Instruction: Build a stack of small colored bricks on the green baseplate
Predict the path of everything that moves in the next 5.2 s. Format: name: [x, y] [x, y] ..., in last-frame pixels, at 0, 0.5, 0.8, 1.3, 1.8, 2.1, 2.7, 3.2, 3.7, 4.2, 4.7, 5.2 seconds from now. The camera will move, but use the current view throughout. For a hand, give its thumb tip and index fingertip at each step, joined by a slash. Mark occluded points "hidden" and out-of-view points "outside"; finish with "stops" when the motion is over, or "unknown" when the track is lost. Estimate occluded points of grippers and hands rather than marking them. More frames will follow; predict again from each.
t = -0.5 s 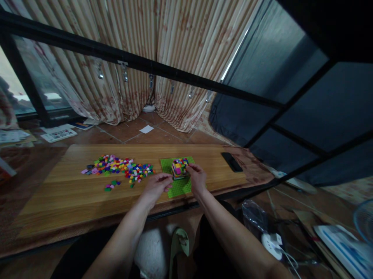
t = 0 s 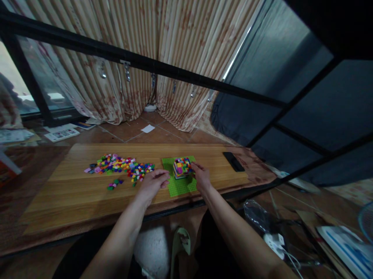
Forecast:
small green brick: [110, 188] [110, 188] [110, 188] [110, 188] [110, 188] [110, 188] [110, 188] [110, 188] [133, 184] [156, 180] [177, 176] [181, 166]
left hand: [172, 174]/[169, 173] [151, 176]/[148, 175] [101, 202]/[98, 198] [117, 190]/[117, 189] [186, 170]/[187, 168] [186, 167]/[186, 167] [187, 169]/[186, 167] [187, 171]/[187, 167] [117, 190]/[114, 188] [117, 183]/[118, 179] [179, 178]/[178, 175] [184, 168]/[183, 169]
right hand: [192, 163]/[192, 164] [202, 162]/[198, 165] [211, 168]/[211, 167] stops

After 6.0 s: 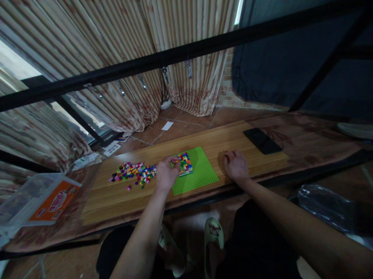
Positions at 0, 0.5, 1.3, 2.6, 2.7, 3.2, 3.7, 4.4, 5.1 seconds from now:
small lime brick: hidden hidden hidden hidden hidden [151, 182] [164, 177] [174, 164] [175, 160]
left hand: [178, 164]/[179, 160] [180, 162]/[176, 159] [134, 197]/[134, 194] [139, 186]/[142, 182] [140, 185]/[142, 182] [154, 182]/[153, 180] [168, 178]/[168, 176] [175, 164]/[176, 166] [176, 164]/[178, 160]

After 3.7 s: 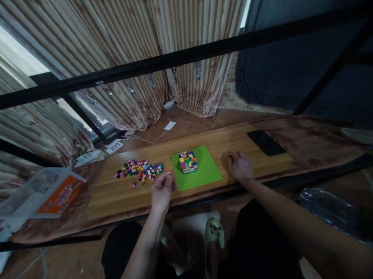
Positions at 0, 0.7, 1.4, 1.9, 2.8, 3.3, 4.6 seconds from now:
small lime brick: [170, 174] [180, 162] [180, 159] [179, 159] [175, 171] [173, 178] [179, 159]
left hand: [174, 175]/[173, 173] [181, 162]/[181, 164] [181, 162]/[183, 159] [179, 161]/[181, 159] [182, 169]/[185, 162] [174, 174]/[174, 176] [181, 159]/[180, 163]

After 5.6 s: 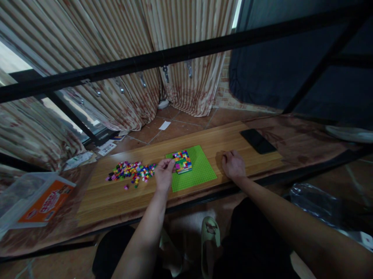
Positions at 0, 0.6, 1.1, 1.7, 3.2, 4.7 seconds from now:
small pink brick: [126, 187] [126, 187] [126, 187] [126, 187] [129, 186] [177, 164]
left hand: [175, 160]/[173, 163] [177, 162]/[174, 162] [175, 161]/[174, 162] [178, 158]/[174, 159] [131, 188]/[132, 184] [180, 163]/[176, 160]

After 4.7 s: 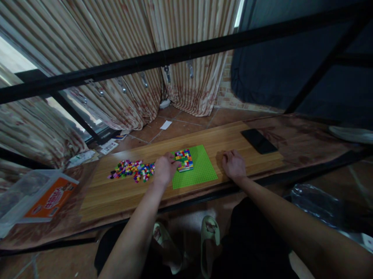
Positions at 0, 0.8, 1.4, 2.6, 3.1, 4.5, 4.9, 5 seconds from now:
small dark green brick: hidden hidden hidden [168, 166] [179, 159] [172, 159] [177, 159] [178, 160]
left hand: [180, 162]/[176, 158] [181, 162]/[176, 160] [149, 182]/[149, 182] [169, 170]/[172, 167] [179, 163]/[181, 164] [175, 159]/[173, 156] [179, 159]/[176, 157] [179, 159]/[177, 157]

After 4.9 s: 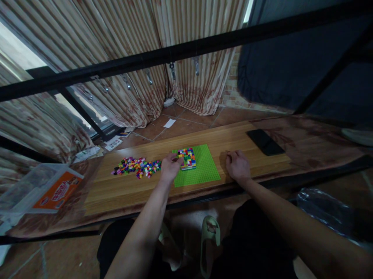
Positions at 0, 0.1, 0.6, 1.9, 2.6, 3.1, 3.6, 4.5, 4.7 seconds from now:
small white brick: hidden hidden hidden hidden hidden hidden hidden [160, 165] [177, 163]
left hand: [182, 158]/[180, 156] [182, 158]/[180, 156] [179, 161]/[178, 159] [183, 162]/[185, 159] [182, 166]/[184, 161] [181, 171]/[184, 160] [153, 175]/[154, 169] [161, 169]/[163, 168] [177, 164]/[178, 162]

